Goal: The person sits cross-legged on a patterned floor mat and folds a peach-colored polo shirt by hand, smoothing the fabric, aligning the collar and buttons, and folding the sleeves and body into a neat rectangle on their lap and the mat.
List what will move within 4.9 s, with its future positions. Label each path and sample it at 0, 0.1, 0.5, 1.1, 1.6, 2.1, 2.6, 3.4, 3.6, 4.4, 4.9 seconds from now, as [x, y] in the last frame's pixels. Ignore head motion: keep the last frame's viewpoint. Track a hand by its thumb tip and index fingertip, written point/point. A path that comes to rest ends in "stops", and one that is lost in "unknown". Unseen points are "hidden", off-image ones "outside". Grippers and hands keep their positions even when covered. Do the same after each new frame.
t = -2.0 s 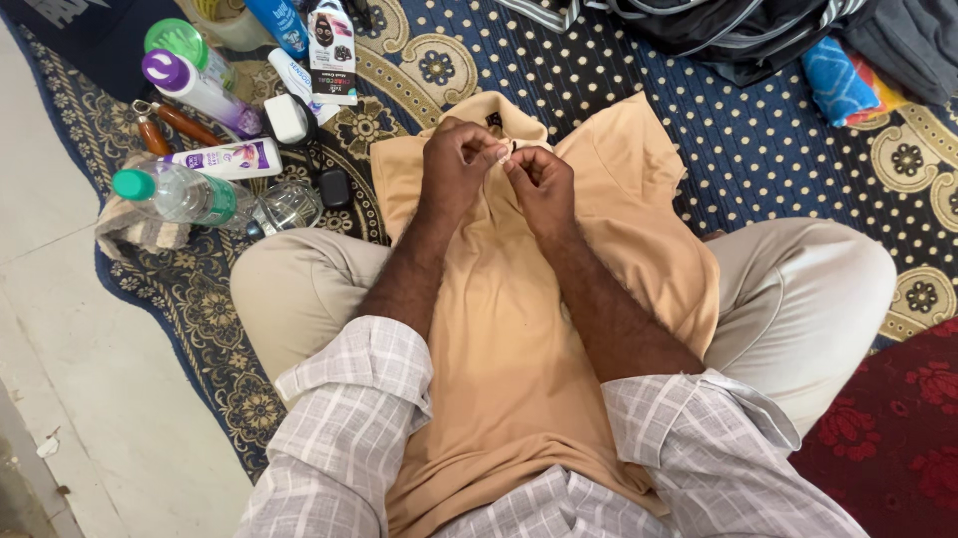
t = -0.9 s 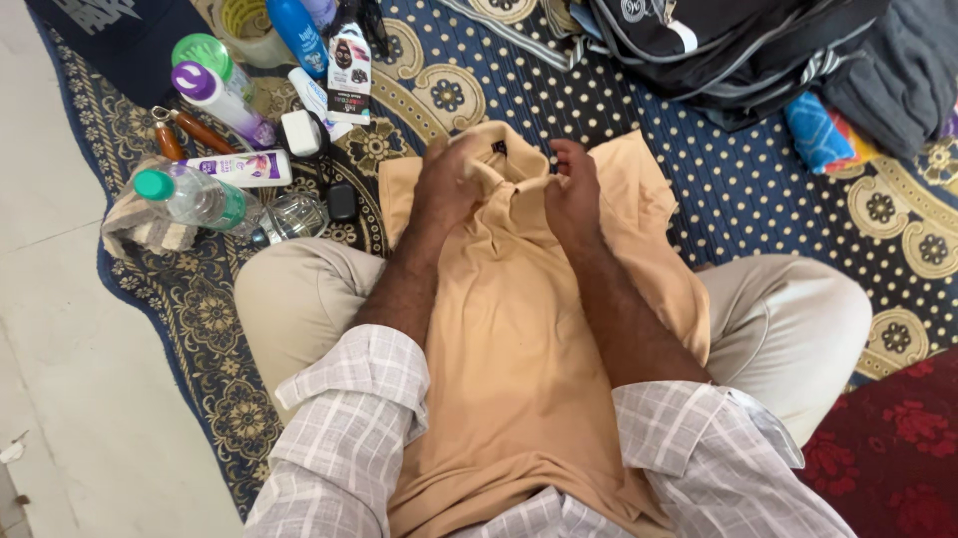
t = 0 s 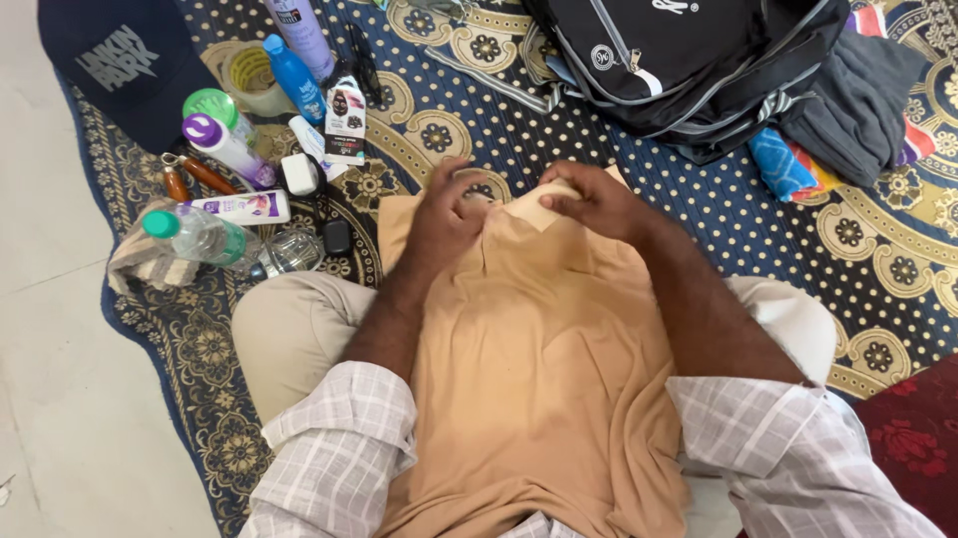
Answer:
left hand: [481, 208]/[482, 185] [505, 220]/[503, 195] [496, 207]/[487, 228] [508, 216]/[510, 219] [494, 200]/[494, 179] [524, 247]/[526, 211] [517, 240]/[507, 199] [476, 237]/[503, 203] [470, 240]/[503, 213] [435, 196]/[421, 181] [463, 217]/[443, 168]
right hand: [542, 201]/[543, 197] [539, 202]/[539, 200] [543, 198]/[544, 162] [525, 214]/[495, 169] [532, 212]/[512, 164] [531, 209]/[523, 201] [543, 199]/[544, 199] [562, 251]/[541, 234] [549, 268]/[532, 250] [589, 241]/[565, 199] [549, 301]/[536, 294]

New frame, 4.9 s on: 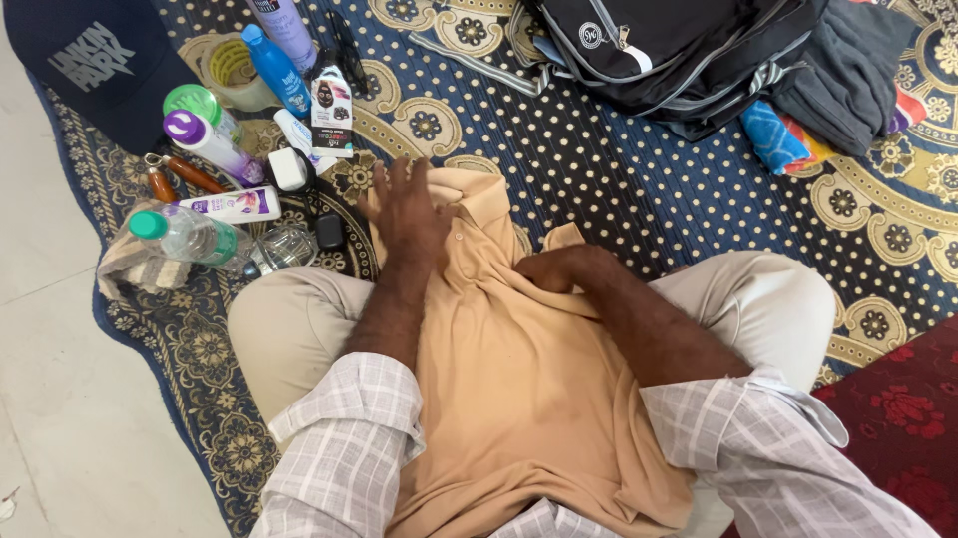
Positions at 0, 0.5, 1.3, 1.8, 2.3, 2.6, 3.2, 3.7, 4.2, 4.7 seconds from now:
peach polo shirt: [524, 359] [521, 349] [518, 340] [517, 343] [513, 349] [516, 355] [521, 360] [522, 357] [514, 357] [514, 357]
left hand: [444, 208]/[422, 159] [475, 237]/[470, 210] [476, 238]/[473, 208] [476, 238]/[474, 209] [479, 231]/[476, 206] [529, 267]/[535, 255] [523, 271]/[530, 256] [523, 271]/[527, 257] [521, 220]/[519, 205] [511, 201]/[510, 189]
right hand: [533, 289]/[520, 283] [546, 173]/[540, 161] [529, 166]/[532, 163] [539, 196]/[540, 194] [543, 212]/[545, 209] [547, 214]/[550, 216] [554, 229]/[559, 228] [544, 239]/[553, 233] [525, 206]/[528, 215] [517, 190]/[516, 203]

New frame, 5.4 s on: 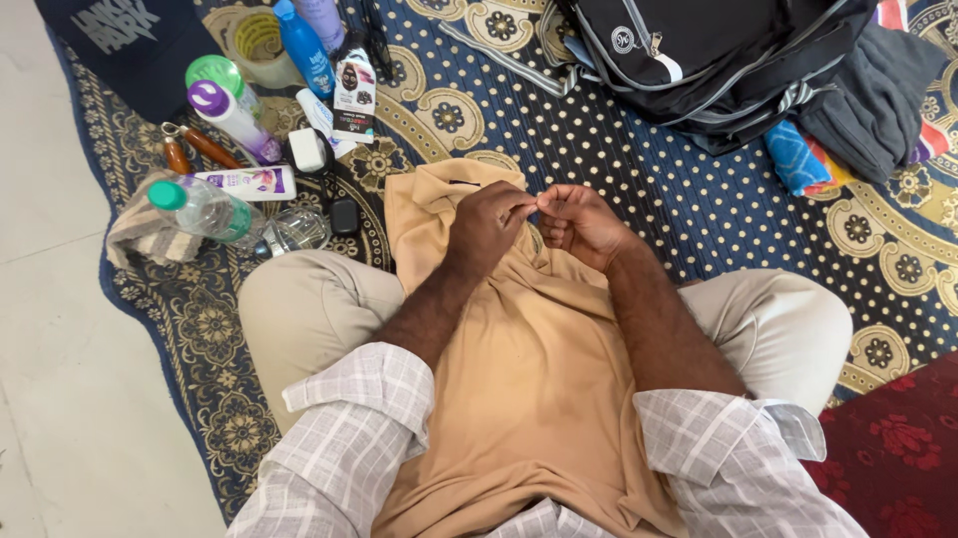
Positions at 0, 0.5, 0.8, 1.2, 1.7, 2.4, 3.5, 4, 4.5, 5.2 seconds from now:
peach polo shirt: [524, 359] [524, 359] [524, 359] [524, 359] [544, 383] [533, 363] [680, 18] [685, 68] [634, 160] [596, 150]
left hand: [532, 208]/[532, 197] [356, 197]/[357, 191] outside [239, 328]/[195, 299] [550, 303]/[569, 282] [491, 112]/[483, 124] unknown
right hand: [539, 198]/[542, 208] [588, 151]/[554, 162] [616, 146]/[595, 155] [597, 261]/[593, 230] [613, 326]/[596, 304] [623, 369]/[640, 263] outside [883, 221]/[896, 188] [784, 278]/[784, 286] [795, 67]/[810, 67]

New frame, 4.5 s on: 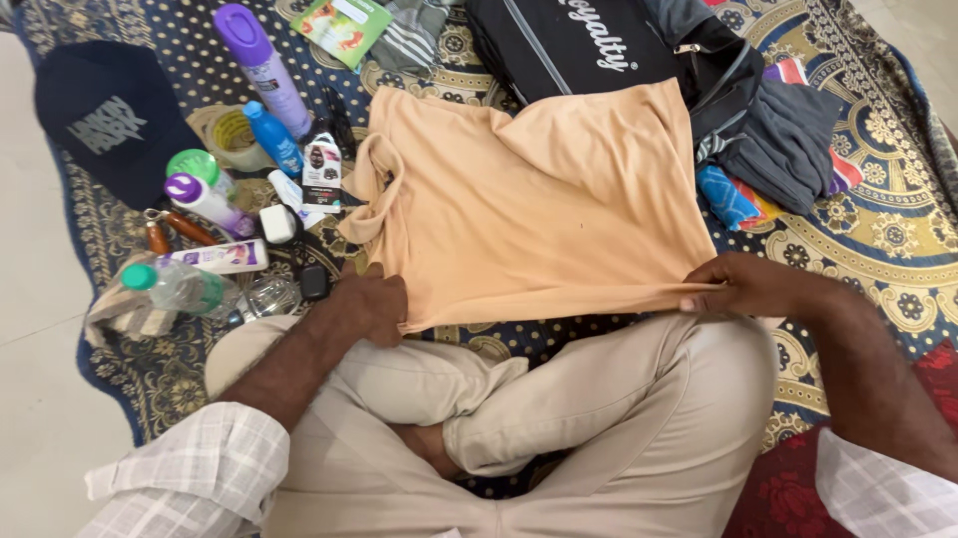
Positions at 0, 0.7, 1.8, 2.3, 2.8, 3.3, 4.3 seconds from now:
peach polo shirt: [531, 212] [510, 179] [474, 205] [499, 224] [466, 170] [478, 169] [464, 170]
black backpack: [614, 52] [614, 52] [614, 52] [614, 52] [614, 52] [623, 25] [601, 56]
left hand: [387, 339]/[392, 321] [482, 301]/[493, 281] [413, 264]/[406, 221] [407, 310]/[412, 284] [412, 220]/[407, 219] [415, 229]/[412, 226] [430, 252]/[412, 223]
right hand: [684, 300]/[690, 306] [671, 118]/[687, 116] [573, 260]/[565, 244] [642, 190]/[652, 168] [559, 157]/[536, 143] [599, 44]/[609, 37] [581, 79]/[575, 64]

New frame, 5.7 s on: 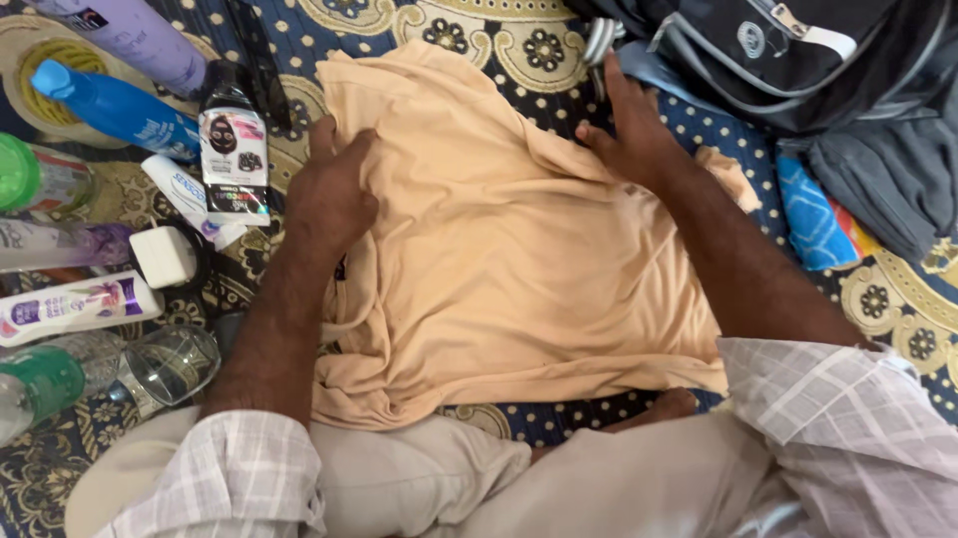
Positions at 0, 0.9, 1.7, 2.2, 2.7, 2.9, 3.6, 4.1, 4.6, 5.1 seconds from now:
peach polo shirt: [509, 254] [522, 253] [542, 216] [515, 218] [497, 246] [505, 239] [533, 261] [523, 255] [518, 263] [518, 248]
left hand: [364, 197]/[369, 130] [380, 164]/[364, 121] [395, 160]/[375, 96] [293, 215]/[301, 175] [268, 274]/[246, 235] [376, 368]/[342, 317] [371, 530]/[353, 475] outside outside/[389, 525] [333, 407]/[364, 363]
right hand: [584, 128]/[613, 62] [664, 178]/[662, 125] [799, 121]/[808, 82] [704, 336]/[702, 321] [742, 353]/[738, 343] [750, 360]/[747, 341] [777, 350]/[752, 336] [762, 346]/[751, 334] [786, 335]/[767, 322] [780, 284]/[770, 269]

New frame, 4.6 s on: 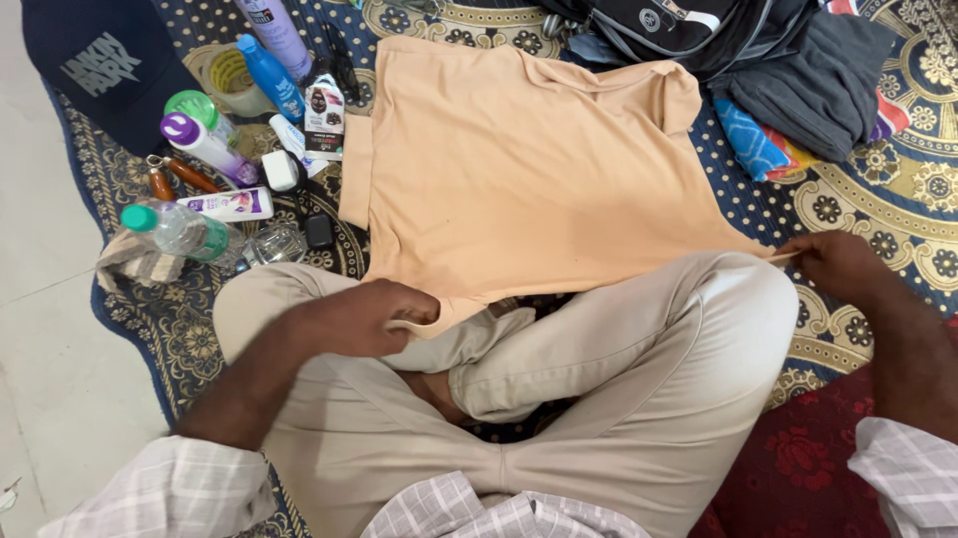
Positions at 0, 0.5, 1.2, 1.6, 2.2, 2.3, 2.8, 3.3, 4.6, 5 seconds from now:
peach polo shirt: [524, 176] [525, 167] [537, 162] [538, 156] [541, 160] [539, 164] [542, 171] stops
left hand: [400, 343]/[414, 328] [381, 253]/[404, 229] [408, 248]/[398, 185] [401, 243]/[406, 196] [389, 249]/[403, 205] [382, 256]/[403, 209] [395, 264]/[395, 206] [398, 234]/[401, 204] [396, 225]/[402, 191] [407, 217]/[397, 171]
right hand: [803, 263]/[784, 255] [783, 209]/[774, 200] [745, 235]/[772, 204] [748, 225]/[755, 217] [760, 217]/[751, 209] [768, 215]/[760, 211] [754, 232]/[756, 211] [736, 209]/[738, 207] [749, 212]/[752, 197] [719, 184]/[719, 177]

